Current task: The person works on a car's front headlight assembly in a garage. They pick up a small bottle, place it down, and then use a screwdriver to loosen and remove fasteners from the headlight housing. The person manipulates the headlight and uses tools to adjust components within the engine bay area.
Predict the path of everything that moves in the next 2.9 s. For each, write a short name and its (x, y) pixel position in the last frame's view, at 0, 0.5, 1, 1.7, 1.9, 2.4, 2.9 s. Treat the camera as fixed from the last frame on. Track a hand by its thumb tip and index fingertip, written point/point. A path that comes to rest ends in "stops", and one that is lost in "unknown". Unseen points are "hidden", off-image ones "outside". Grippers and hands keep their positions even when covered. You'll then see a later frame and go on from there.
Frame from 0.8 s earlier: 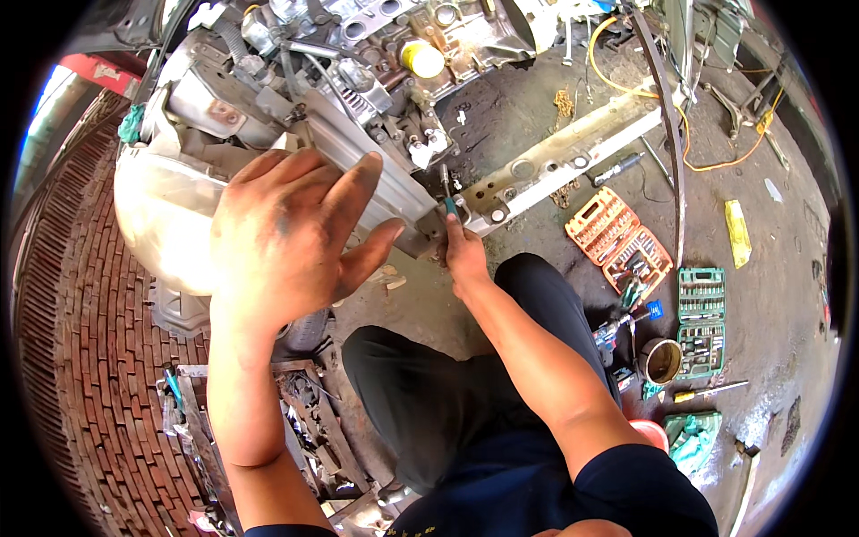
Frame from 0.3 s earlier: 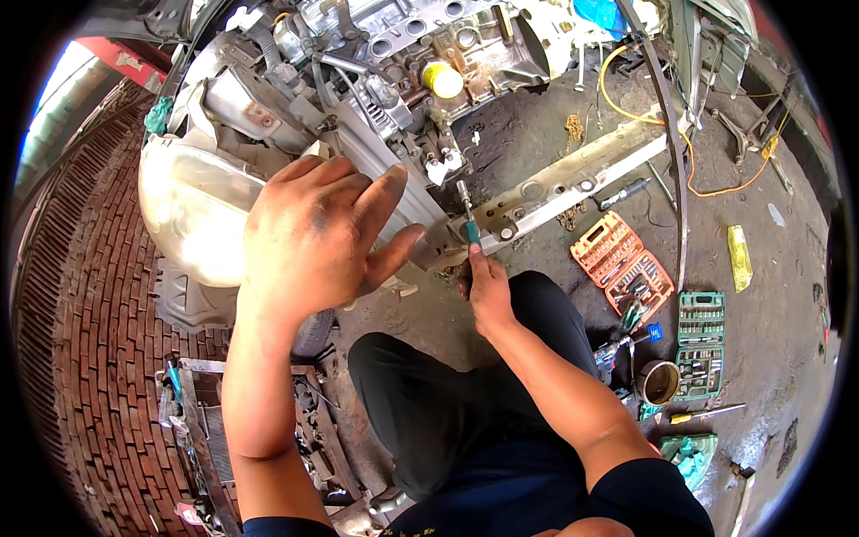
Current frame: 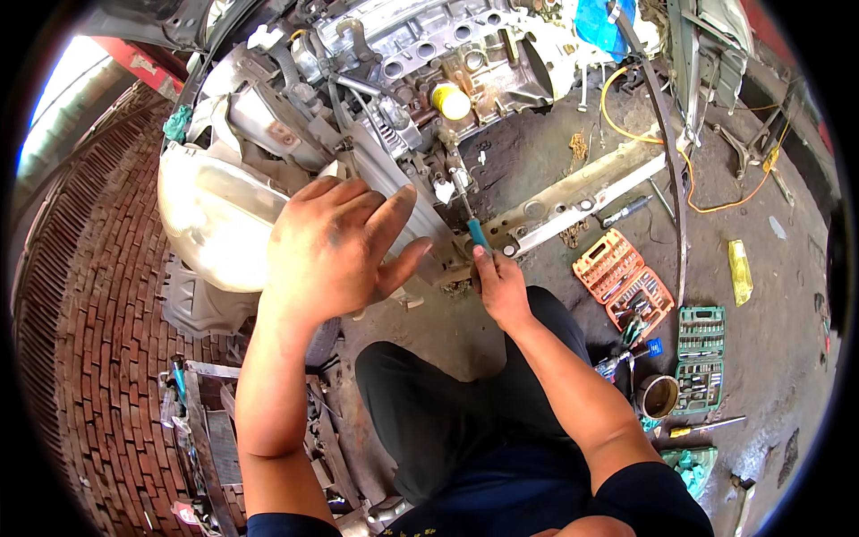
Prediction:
ratchet wrench with teal handle and silver socket: (475, 228) (473, 239) (554, 290) (602, 369) (599, 376) (629, 368) (636, 334)
left hand: (413, 244)/(409, 192) (410, 228)/(402, 190) (519, 322)/(510, 271) (594, 370)/(597, 361) (594, 379)/(600, 357) (406, 346)/(402, 330) (337, 425)/(334, 425)
right hand: (479, 247)/(480, 276) (471, 269)/(476, 277) (543, 315)/(534, 314) (595, 385)/(597, 373) (599, 389)/(600, 378) (623, 368)/(621, 373) (636, 320)/(634, 323)

